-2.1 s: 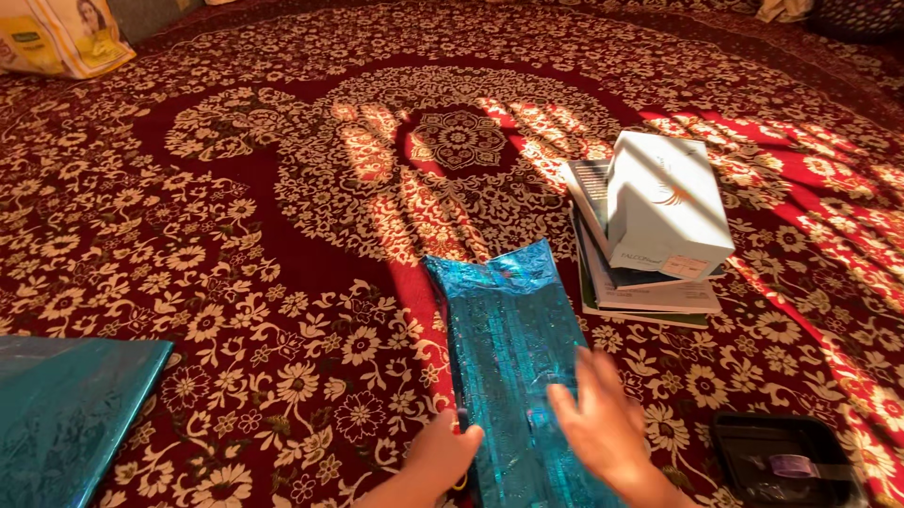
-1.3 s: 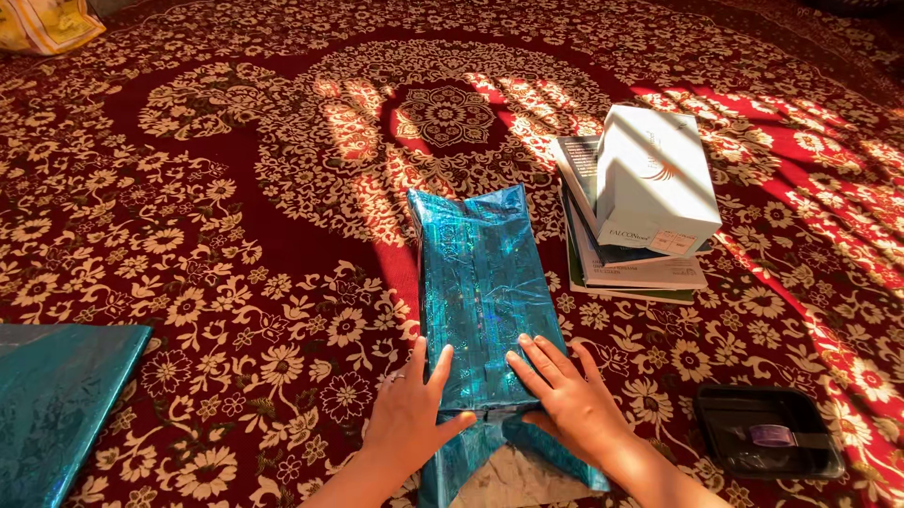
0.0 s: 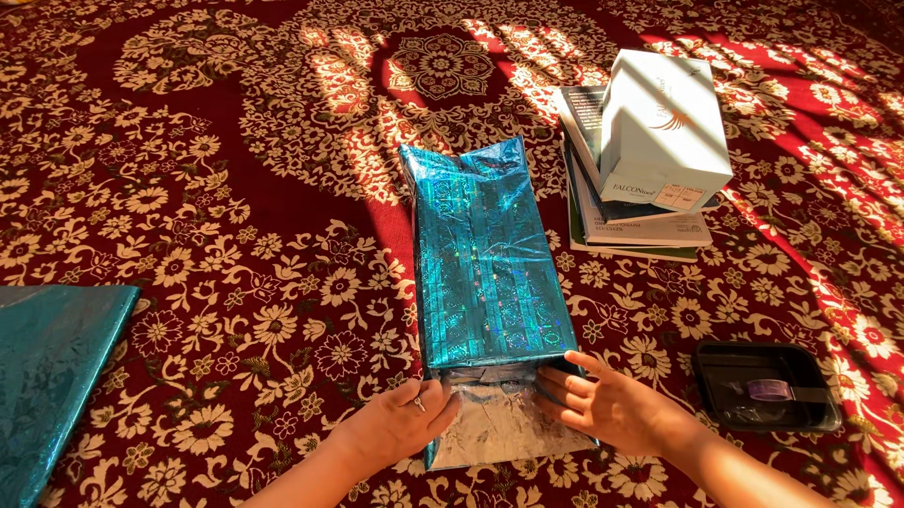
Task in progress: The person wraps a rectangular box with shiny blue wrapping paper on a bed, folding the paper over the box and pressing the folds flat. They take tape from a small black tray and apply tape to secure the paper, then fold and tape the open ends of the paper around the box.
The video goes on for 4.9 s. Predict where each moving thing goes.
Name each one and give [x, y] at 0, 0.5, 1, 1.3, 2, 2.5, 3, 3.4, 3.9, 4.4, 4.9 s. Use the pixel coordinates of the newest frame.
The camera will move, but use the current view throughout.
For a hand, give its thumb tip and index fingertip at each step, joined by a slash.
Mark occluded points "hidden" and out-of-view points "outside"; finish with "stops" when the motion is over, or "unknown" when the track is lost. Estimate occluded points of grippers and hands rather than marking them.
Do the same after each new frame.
box wrapped in shiny blue paper: [487, 282] [488, 282] [489, 255] stops
left hand: [420, 411]/[457, 397] [417, 414]/[459, 401] [423, 378]/[454, 356] [441, 433]/[469, 392] [401, 394]/[405, 371] [434, 356]/[420, 363] [436, 360]/[423, 374] [453, 376]/[423, 395] [470, 385]/[455, 385] [425, 410]/[460, 398] [419, 376]/[427, 364]
right hand: [603, 383]/[556, 374] [599, 408]/[550, 396] [597, 376]/[547, 364] [591, 378]/[564, 364] [602, 402]/[566, 380] [566, 344]/[585, 343] [566, 346]/[584, 354] [567, 376]/[579, 356] [575, 394]/[559, 369] [589, 407]/[555, 396] [602, 376]/[591, 376]

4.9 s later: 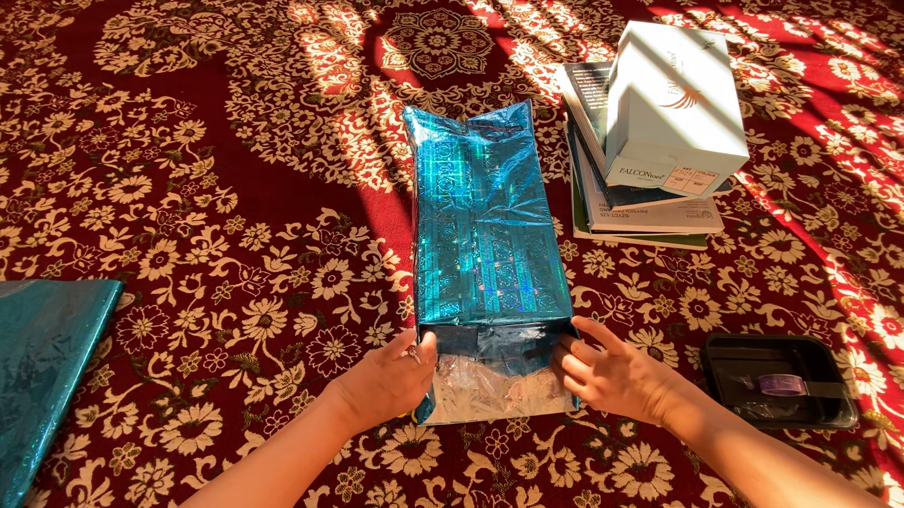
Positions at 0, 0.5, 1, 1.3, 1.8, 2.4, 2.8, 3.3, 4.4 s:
box wrapped in shiny blue paper: [489, 247] [489, 248] [491, 265] [518, 232] [555, 245] [631, 268] [555, 270] [484, 203] [497, 169]
left hand: [411, 372]/[419, 360] [404, 390]/[426, 369] [418, 396]/[424, 387] [457, 333]/[449, 331] [582, 291]/[554, 232] [541, 211]/[527, 211] [461, 190]/[450, 203] [402, 168]/[374, 182] [406, 84]/[385, 63]
right hand: [599, 372]/[588, 371] [599, 388]/[579, 378] [605, 355]/[584, 347] [701, 170]/[666, 158] [585, 145]/[544, 125] [679, 231]/[659, 194] [680, 291]/[648, 240] [599, 164]/[588, 125] [600, 93]/[605, 91]

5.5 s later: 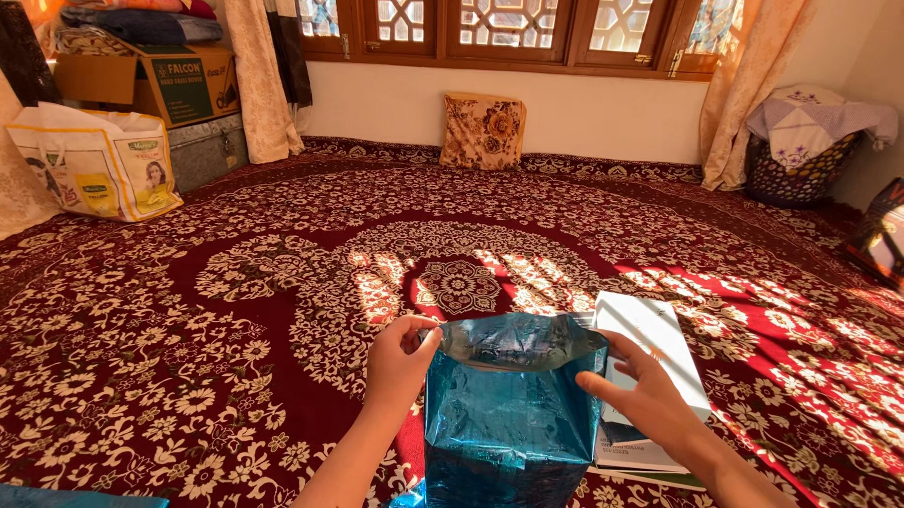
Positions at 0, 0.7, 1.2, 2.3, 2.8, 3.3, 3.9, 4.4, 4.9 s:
box wrapped in shiny blue paper: [511, 421] [510, 405] [506, 416] [514, 405] [516, 401] [514, 403] [516, 423] [518, 424] [514, 432]
left hand: [440, 334]/[438, 332] [598, 453]/[559, 409] [583, 466]/[552, 406] [595, 473]/[561, 390] [597, 477]/[562, 388] [598, 481]/[565, 391] outside/[571, 407] [580, 477]/[575, 419] [585, 497]/[575, 428]
right hand: [580, 376]/[594, 338] [589, 356]/[583, 343] [619, 392]/[577, 366] [573, 380]/[608, 334] [605, 349]/[615, 326] [607, 344]/[591, 310] [627, 367]/[625, 355] [585, 398]/[560, 326] [570, 402]/[566, 373]

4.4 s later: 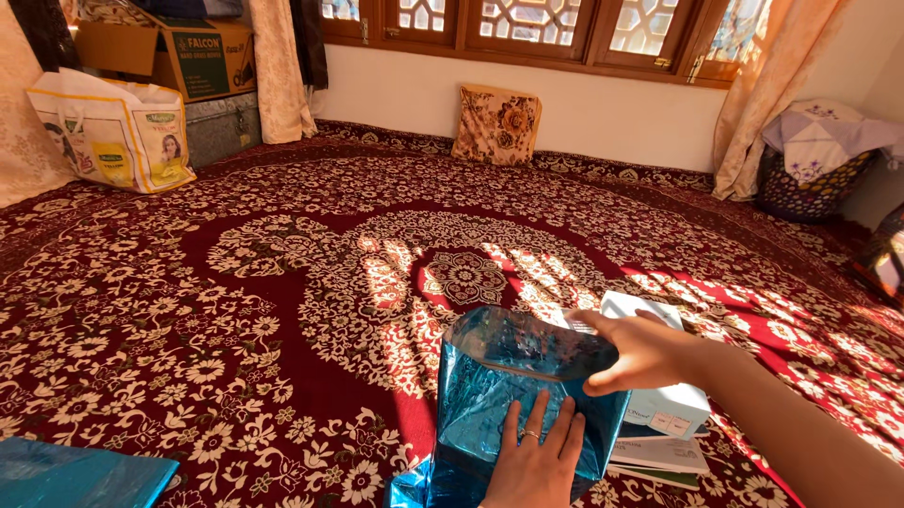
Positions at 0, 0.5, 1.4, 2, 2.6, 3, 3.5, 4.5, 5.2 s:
left hand: [579, 468]/[577, 411] [582, 488]/[576, 422] [593, 497]/[577, 404] [586, 491]/[581, 407] [590, 495]/[589, 406] [595, 492]/[583, 405] [598, 480]/[587, 406] [531, 380]/[538, 347] [542, 363]/[540, 366]
right hand: [591, 390]/[570, 321] [577, 393]/[573, 366] [615, 378]/[580, 391] [609, 381]/[572, 383] [620, 385]/[604, 375] [601, 354]/[574, 328] [591, 369]/[588, 357] [578, 375]/[554, 376] [638, 345]/[627, 304]

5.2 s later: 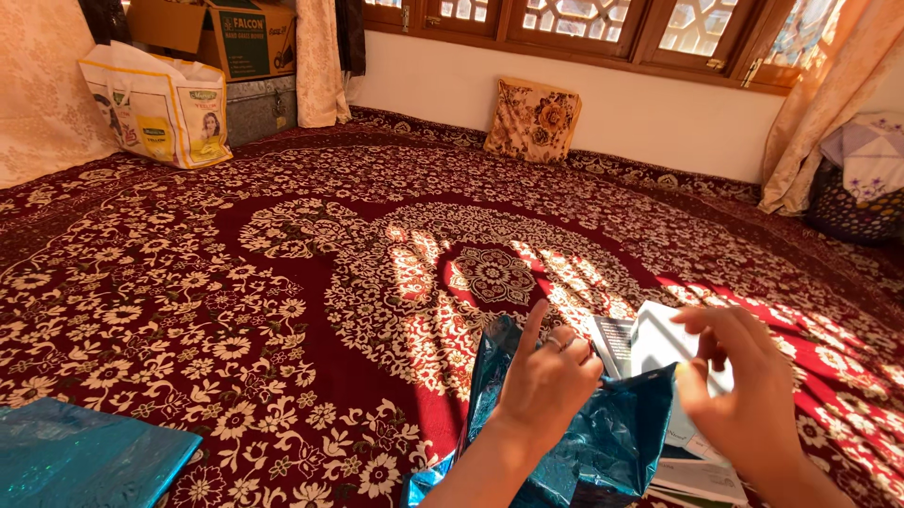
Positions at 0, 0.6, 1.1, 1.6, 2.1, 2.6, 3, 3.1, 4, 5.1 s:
box wrapped in shiny blue paper: [562, 430] [559, 439] [560, 427] [554, 410] [549, 415] [546, 429] [541, 439] [541, 440] [553, 455] [549, 460]
left hand: [585, 376]/[582, 379] [572, 365]/[584, 363] [591, 392]/[583, 365] [572, 443]/[519, 389] [566, 423]/[513, 363] [488, 354]/[464, 345] [501, 350]/[493, 367] [502, 348]/[497, 359] [522, 408]/[521, 388] [523, 437]/[524, 394]
right hand: [695, 367]/[685, 321] [566, 404]/[575, 397] [566, 397]/[569, 387] [548, 354]/[566, 298] [535, 350]/[534, 339] [523, 370]/[520, 364] [518, 394]/[508, 391] [521, 397]/[498, 389] [579, 437]/[532, 394] [549, 416]/[538, 395]

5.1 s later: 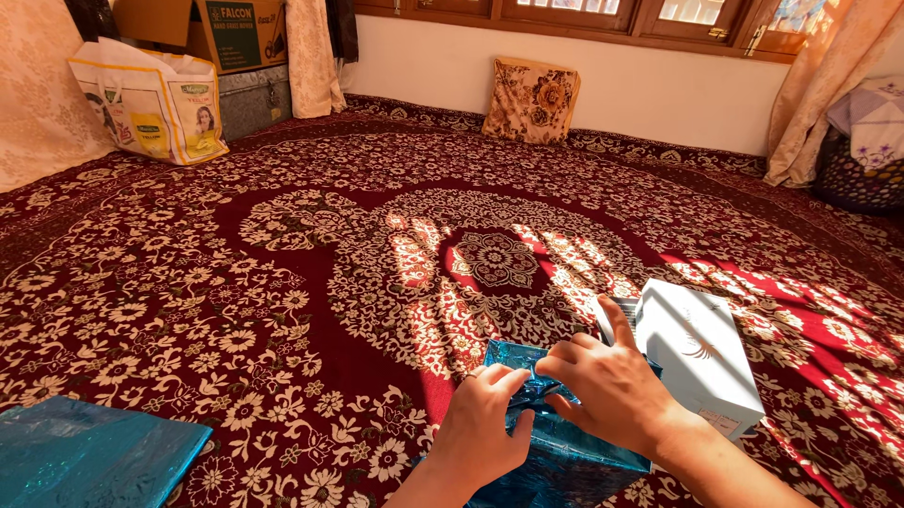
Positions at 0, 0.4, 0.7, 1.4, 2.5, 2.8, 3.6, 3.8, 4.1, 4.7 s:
box wrapped in shiny blue paper: [555, 437] [556, 440] [554, 441] [561, 442] [573, 450] [578, 453] [573, 455] [574, 454] [573, 448] [570, 441]
left hand: [528, 415]/[527, 373] [532, 425]/[528, 401] [529, 426]/[527, 402] [534, 452]/[532, 418] [541, 474]/[528, 387] [533, 457]/[522, 372] [533, 470]/[539, 402] [537, 479]/[545, 415] [550, 475]/[549, 410] [550, 473]/[552, 406]
right hand: [553, 394]/[542, 374] [562, 395]/[559, 389] [576, 396]/[577, 392] [528, 386]/[545, 386] [577, 387]/[548, 372] [580, 396]/[543, 380] [571, 431]/[563, 402] [618, 362]/[577, 357] [641, 401]/[636, 374] [675, 379]/[661, 359]

